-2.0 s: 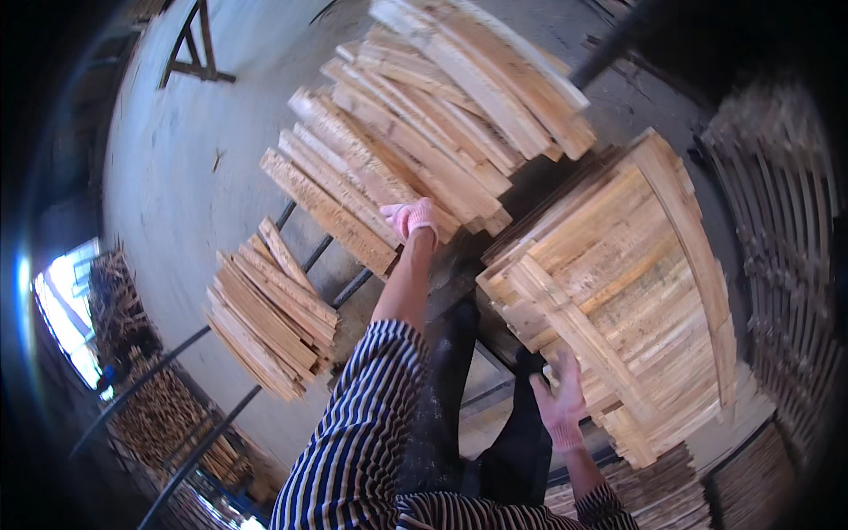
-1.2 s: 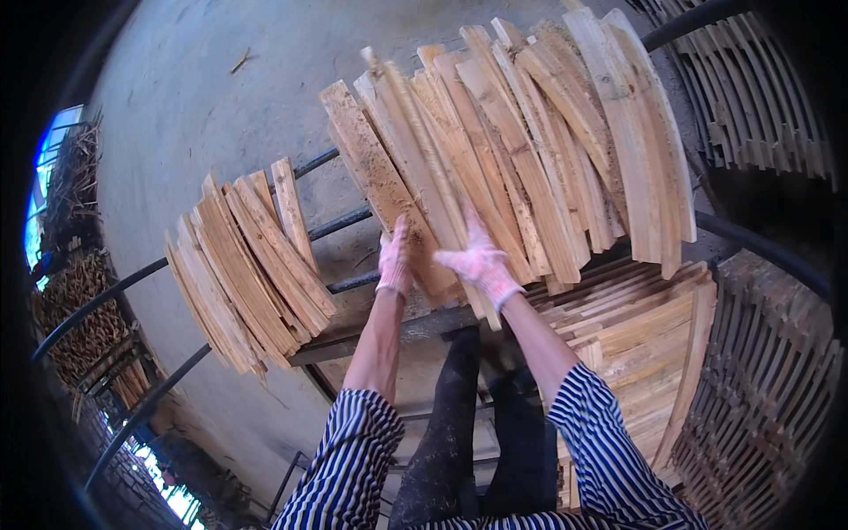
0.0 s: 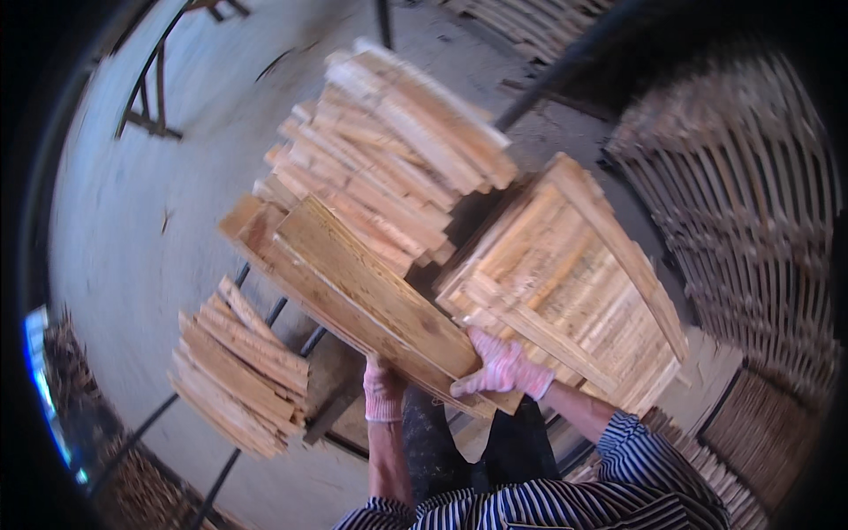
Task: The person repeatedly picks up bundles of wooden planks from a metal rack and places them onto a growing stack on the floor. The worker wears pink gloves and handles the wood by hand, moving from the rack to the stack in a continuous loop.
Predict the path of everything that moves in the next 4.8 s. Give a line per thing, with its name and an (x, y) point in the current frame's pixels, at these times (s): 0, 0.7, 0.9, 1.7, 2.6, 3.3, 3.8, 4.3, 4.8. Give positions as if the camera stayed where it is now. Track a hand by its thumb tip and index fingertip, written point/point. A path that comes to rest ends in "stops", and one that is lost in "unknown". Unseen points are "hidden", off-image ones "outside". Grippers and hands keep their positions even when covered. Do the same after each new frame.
bundle of wooden planks: (364, 298) (628, 259) (659, 257) (576, 292) (537, 253) (538, 258) (546, 270) (558, 277) (545, 278)
left hand: (391, 348)/(391, 326) (633, 317)/(617, 264) (649, 333)/(643, 275) (560, 272)/(544, 264) (529, 254)/(518, 214) (504, 240)/(498, 200) (503, 236)/(502, 196) (525, 243)/(518, 203) (480, 236)/(495, 223)
right hand: (449, 391)/(451, 326) (600, 310)/(611, 278) (658, 324)/(663, 283) (611, 332)/(635, 322) (548, 284)/(572, 273) (608, 317)/(636, 313) (607, 313)/(628, 312) (601, 323)/(618, 316) (593, 325)/(617, 323)

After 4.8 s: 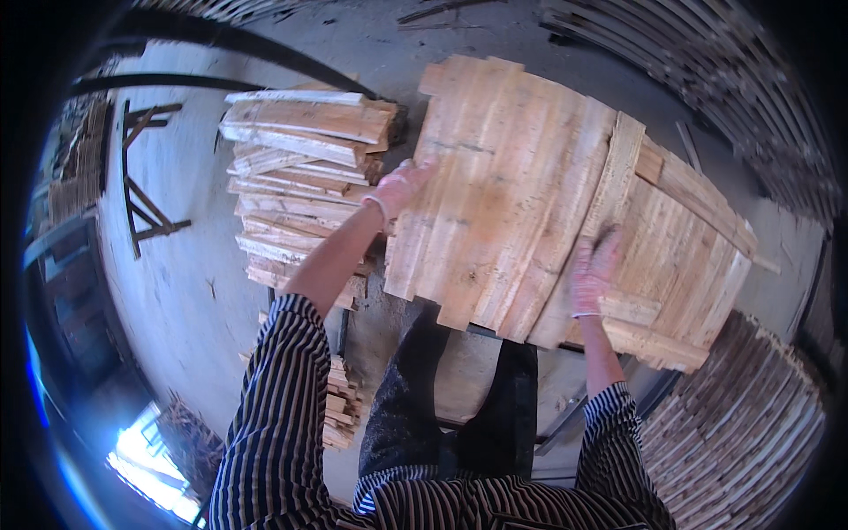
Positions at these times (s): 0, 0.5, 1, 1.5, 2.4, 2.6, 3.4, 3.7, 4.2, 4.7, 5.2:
bundle of wooden planks: (510, 199) (492, 184) stops
bundle of wooden planks: hidden (295, 141) (270, 164) (256, 217) (286, 260) (292, 274) (269, 230) (426, 146) (544, 227) (594, 234) (636, 239)
left hand: (413, 187)/(427, 164) (395, 155)/(396, 161) (313, 182)/(315, 176) (319, 256)/(314, 233) (309, 267)/(299, 280) (317, 293)/(312, 285) (367, 296)/(353, 261) (420, 221)/(439, 189) (520, 192)/(521, 196) (569, 200)/(568, 202) (628, 226)/(600, 200)
right hand: (583, 240)/(621, 226) (418, 172)/(429, 124) (350, 191)/(337, 158) (304, 173)/(312, 115) (298, 275)/(302, 233) (300, 305)/(297, 255) (357, 323)/(366, 215) (437, 301)/(500, 208) (584, 242)/(616, 223) (631, 246)/(655, 231) (629, 283)/(647, 251)

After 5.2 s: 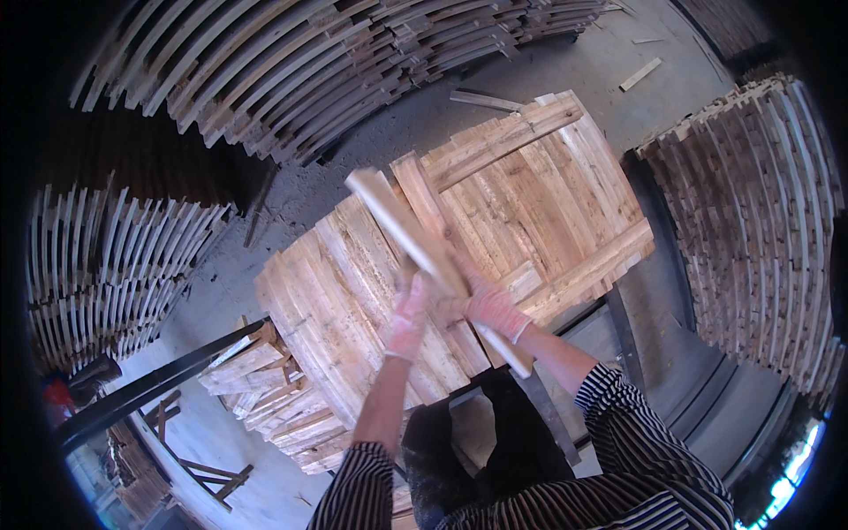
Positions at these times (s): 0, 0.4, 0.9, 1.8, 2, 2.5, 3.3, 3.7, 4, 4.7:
bundle of wooden planks: (431, 258) (448, 258) (445, 256) (441, 264) (467, 250) (460, 270) (377, 310) stops
bundle of wooden planks: hidden hidden hidden hidden hidden (291, 449) (297, 451) (293, 463) (314, 467) (264, 486)
left hand: (399, 270)/(390, 262) (299, 349)/(296, 351) (294, 354)/(304, 355) (295, 353)/(305, 352) (295, 356)/(305, 352) (300, 353)/(300, 352) (342, 420)/(345, 420) (360, 449)/(367, 445) (361, 445)/(371, 437) (295, 469)/(299, 443)
right hand: (439, 303)/(452, 252) (454, 253)/(474, 222) (451, 254)/(461, 229) (453, 263)/(462, 235) (495, 227)/(507, 195) (455, 254)/(464, 220) (327, 444)/(310, 420) (336, 449)/(318, 421) (351, 457)/(329, 431) (360, 477)/(334, 427)

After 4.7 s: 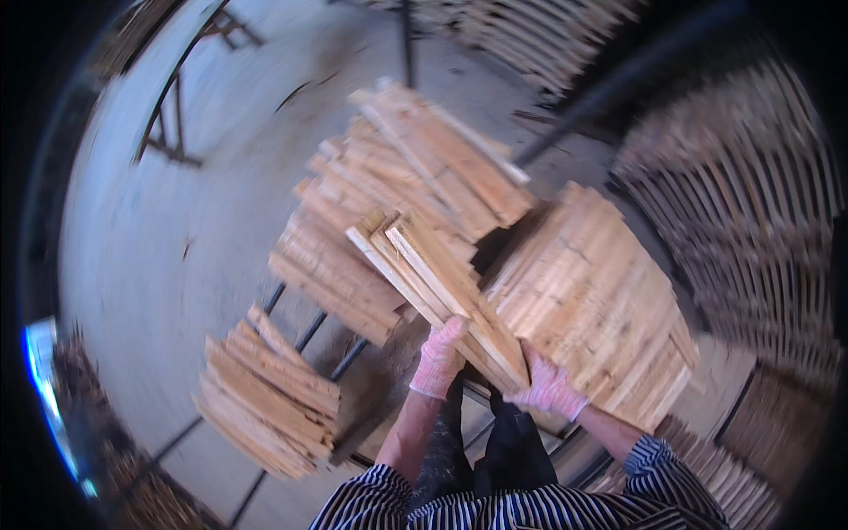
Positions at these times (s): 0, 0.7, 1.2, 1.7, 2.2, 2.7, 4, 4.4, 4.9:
bundle of wooden planks: (437, 298) (664, 319) (651, 371) (667, 373) (667, 351) (655, 366) (645, 369) stops
bundle of wooden planks: (331, 285) (331, 285) (331, 285) (331, 285) (331, 285) (331, 285) (335, 316) (392, 277) (432, 298)
left hand: (461, 322)/(465, 300) (634, 325)/(624, 310) (643, 341)/(632, 348) (665, 346)/(653, 350) (621, 353)/(649, 349) (634, 382)/(639, 349) (376, 346)/(373, 345) (378, 314)/(343, 314) (349, 299)/(332, 313)
right hand: (504, 399)/(521, 338) (630, 359)/(643, 338) (649, 369)/(658, 365) (660, 380)/(666, 374) (665, 382)/(670, 373) (648, 378)/(656, 375) (408, 363)/(416, 327) (405, 324)/(413, 289) (435, 347)/(440, 328)

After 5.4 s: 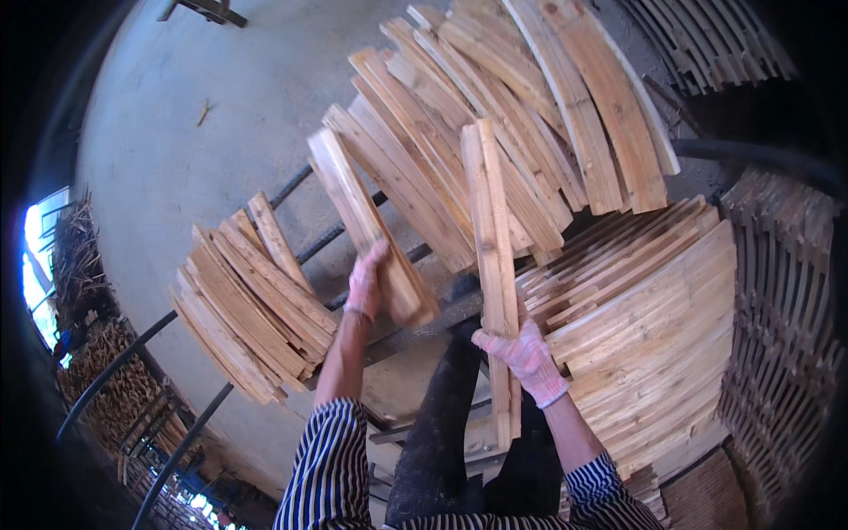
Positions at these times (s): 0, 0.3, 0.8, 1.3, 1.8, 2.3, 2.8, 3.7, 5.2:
bundle of wooden planks: (444, 252) (446, 301) (738, 354) (732, 410) (674, 441) (668, 423) (666, 442) (670, 441) (664, 432)
left hand: (395, 244)/(397, 241) (481, 383)/(434, 361) (670, 439)/(661, 351) (704, 455)/(735, 408) (681, 417)/(674, 401) (689, 406)/(681, 393) (694, 434)/(684, 423) (694, 437)/(684, 429) (609, 292)/(594, 277)
right hand: (481, 336)/(506, 286) (464, 357)/(486, 302) (653, 482)/(718, 382) (664, 423)/(694, 383) (666, 464)/(681, 457) (662, 445)/(674, 443) (675, 453)/(680, 443) (674, 465)/(679, 455) (710, 332)/(727, 315)

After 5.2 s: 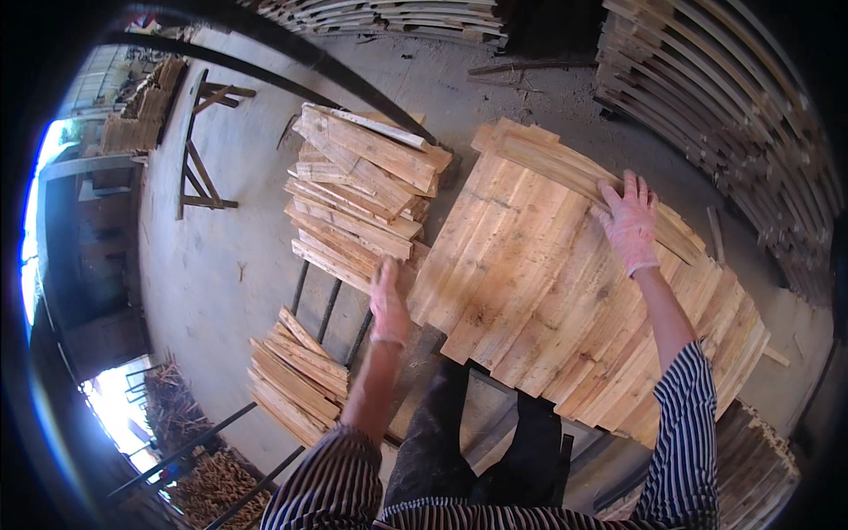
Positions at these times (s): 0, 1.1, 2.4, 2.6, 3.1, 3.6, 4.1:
pale wooden plank: (338, 262) (285, 261) (305, 335) (335, 372) (332, 431) (380, 350) (508, 377)
reddish wooden plank: (355, 225) (323, 228) (291, 325) (285, 348) (321, 417) (571, 431) (648, 435)
left hand: (390, 257)/(400, 254) (329, 307)/(326, 300) (294, 339)/(319, 306) (301, 361)/(327, 332) (286, 402)/(317, 379) (379, 370)/(380, 330) (500, 390)/(518, 350)
right hand: (600, 213)/(604, 181) (381, 249)/(382, 219) (382, 400)/(377, 340) (378, 413)/(384, 366) (427, 453)/(414, 455) (573, 444)/(592, 402) (642, 443)/(659, 418)

